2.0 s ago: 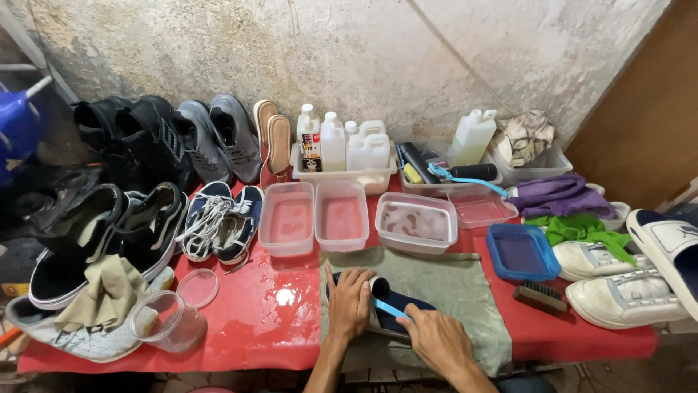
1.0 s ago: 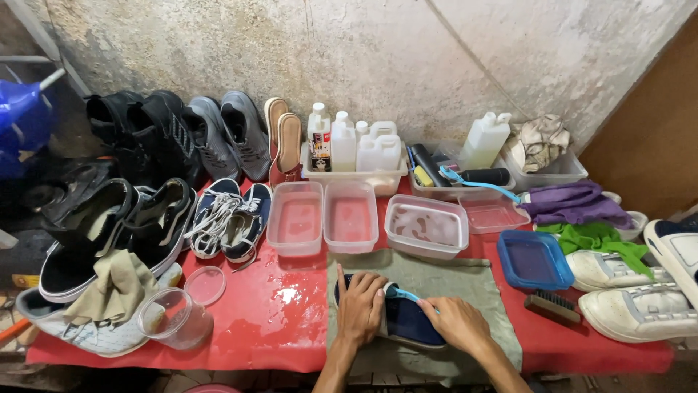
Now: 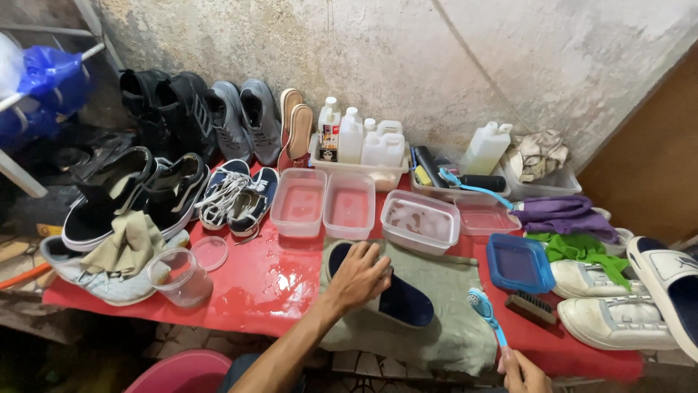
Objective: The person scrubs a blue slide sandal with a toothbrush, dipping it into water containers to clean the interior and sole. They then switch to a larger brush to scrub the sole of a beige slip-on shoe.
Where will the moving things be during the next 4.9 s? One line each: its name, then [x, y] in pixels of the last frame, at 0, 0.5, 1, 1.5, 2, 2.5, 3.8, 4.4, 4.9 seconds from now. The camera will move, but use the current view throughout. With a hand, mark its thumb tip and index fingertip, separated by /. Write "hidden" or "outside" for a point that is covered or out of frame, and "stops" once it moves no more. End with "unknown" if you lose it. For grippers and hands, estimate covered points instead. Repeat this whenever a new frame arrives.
navy slide sandal with white strap and beige sole: [382, 287] [375, 267] [356, 262] [359, 305] [367, 300] [367, 286] [357, 263] [361, 266] [362, 269]
light blue long-handled brush: [495, 326] [453, 295] [411, 265] [371, 235] [361, 210] [391, 196] [384, 284] [390, 310] [385, 307]
left hand: [388, 271]/[384, 263] [416, 279]/[412, 279] [394, 270]/[392, 267] [356, 277]/[351, 274] [398, 317]/[385, 285] [400, 309]/[401, 255] [362, 211]/[358, 201] [357, 221]/[351, 212] [351, 231]/[342, 221]

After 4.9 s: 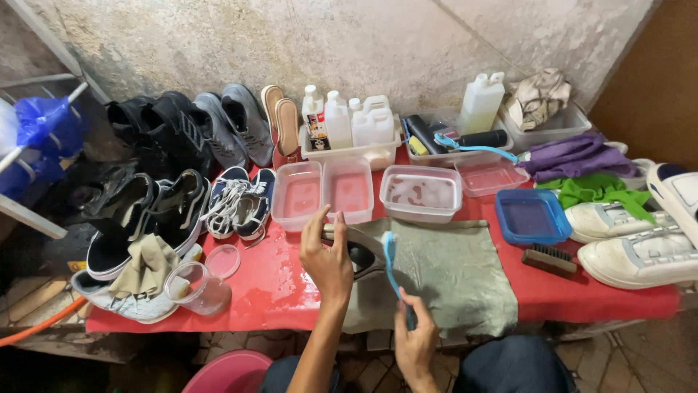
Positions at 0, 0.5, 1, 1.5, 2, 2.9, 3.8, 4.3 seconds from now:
navy slide sandal with white strap and beige sole: [359, 252] [364, 255] [342, 270] [339, 269] [356, 251] [348, 262] [345, 269] [345, 276]
light blue long-handled brush: [395, 284] [387, 285] [390, 242] [363, 202] [399, 261] [403, 281] [400, 315] [416, 332]
left hand: [339, 216]/[331, 209] [350, 225]/[339, 207] [308, 259]/[301, 229] [303, 259]/[301, 245] [328, 217]/[335, 213] [312, 248]/[322, 239] [300, 263]/[313, 253] [331, 274]/[311, 249]
right hand: [401, 304]/[396, 297] [399, 309]/[392, 301] [399, 255]/[397, 248] [371, 204]/[369, 204] [417, 268]/[404, 262] [420, 294]/[410, 286] [417, 328]/[406, 314] [426, 343]/[418, 334]

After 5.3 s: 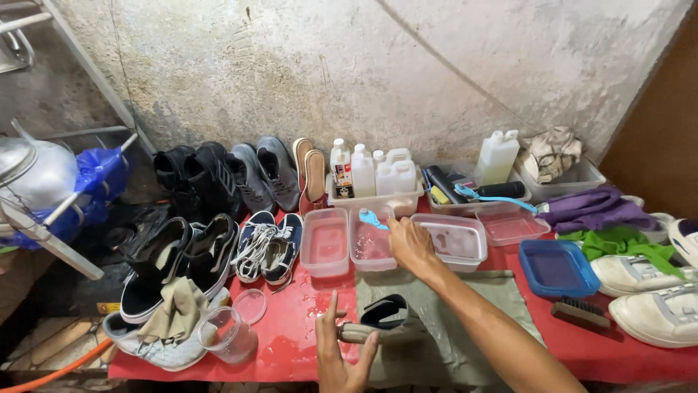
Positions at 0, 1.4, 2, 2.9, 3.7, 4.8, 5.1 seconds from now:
navy slide sandal with white strap and beige sole: [382, 323] [373, 315] [370, 316] [374, 311] [372, 320] [411, 296] [405, 298]
light blue long-handled brush: [389, 228] [401, 335] [418, 350] [407, 359] [394, 262] [429, 294] [428, 315]
left hand: [375, 332]/[336, 291] [322, 304]/[339, 294] [324, 306]/[341, 296] [330, 297]/[339, 289] [325, 307]/[342, 297] [382, 256]/[391, 260] [379, 256]/[388, 260]
right hand: [401, 231]/[392, 228] [421, 352]/[408, 337] [434, 366]/[423, 350] [432, 376]/[418, 356] [406, 267]/[397, 260] [449, 326]/[436, 302] [452, 345]/[436, 321]

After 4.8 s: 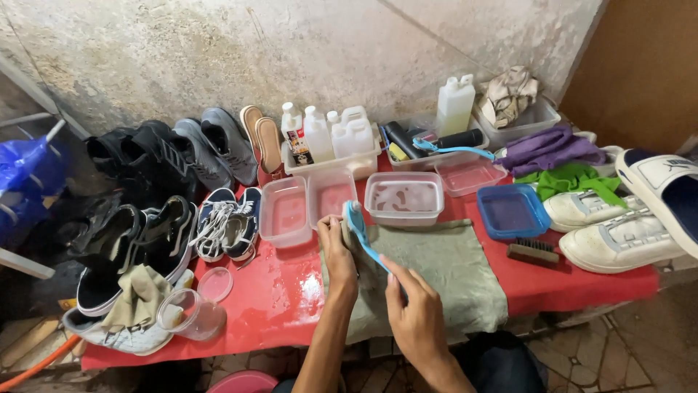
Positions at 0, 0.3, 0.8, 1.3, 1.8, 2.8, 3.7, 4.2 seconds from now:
navy slide sandal with white strap and beige sole: [363, 257] [357, 259] [338, 258] [329, 269] [318, 284] [319, 296] [325, 285] [334, 301]
light blue long-handled brush: [373, 253] [371, 273] [387, 300] [394, 315] [374, 289] [395, 301] [335, 315] [351, 209]
left hand: [330, 220]/[341, 223] [327, 220]/[338, 224] [294, 236]/[308, 236] [279, 256]/[292, 254] [262, 292]/[270, 287] [264, 301]/[267, 311] [258, 293]/[279, 278] [285, 319]/[300, 303]
right hand: [393, 282]/[381, 260] [395, 299]/[380, 278] [400, 317]/[390, 304] [409, 331]/[399, 317] [389, 305]/[379, 294] [410, 305]/[398, 304] [365, 337]/[349, 315] [362, 217]/[355, 212]

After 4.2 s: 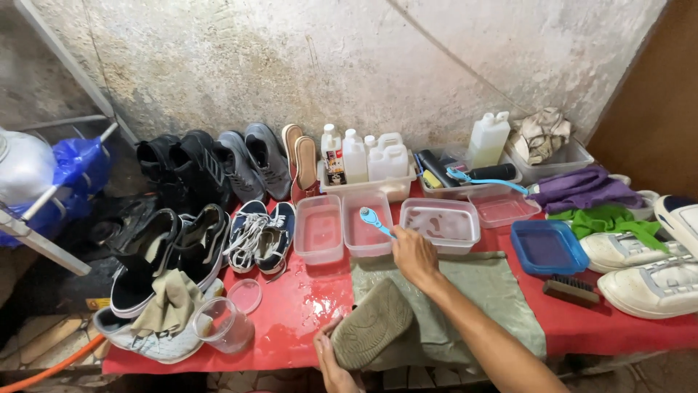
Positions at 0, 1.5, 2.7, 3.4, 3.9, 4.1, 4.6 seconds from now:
navy slide sandal with white strap and beige sole: [371, 324] [394, 275] [358, 310] [387, 325] [387, 329] [386, 328] [393, 330]
light blue long-handled brush: [388, 233] [412, 290] [420, 304] [385, 234] [384, 238] [389, 222] [396, 246]
left hand: [322, 338]/[336, 324] [366, 247]/[371, 242] [299, 311]/[311, 310] [357, 340]/[352, 327] [372, 348]/[361, 336] [380, 344]/[363, 333] [393, 346]/[375, 333]
right hand: [400, 241]/[392, 236] [435, 316]/[420, 300] [433, 315]/[423, 310] [395, 237]/[390, 239] [390, 232]/[391, 240] [398, 225]/[394, 226] [405, 245]/[402, 249]

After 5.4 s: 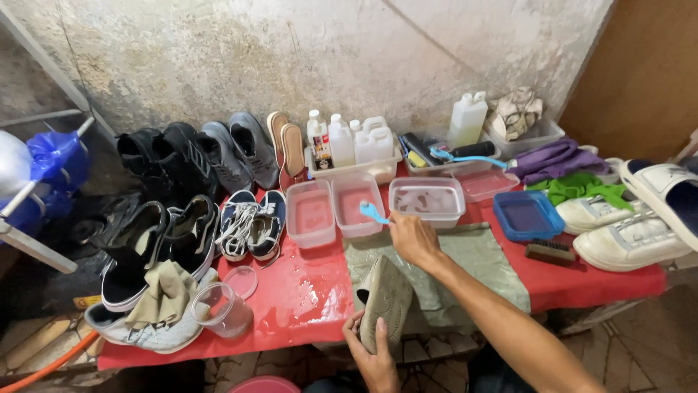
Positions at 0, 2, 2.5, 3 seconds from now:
navy slide sandal with white strap and beige sole: [385, 305] [365, 309] stops
light blue long-handled brush: [386, 222] [554, 222] [565, 214] [562, 216]
left hand: [378, 321]/[363, 313] [348, 327]/[328, 324] unknown
right hand: [394, 222]/[395, 225] [549, 227]/[556, 241] [566, 220]/[577, 228] [557, 222]/[562, 239]

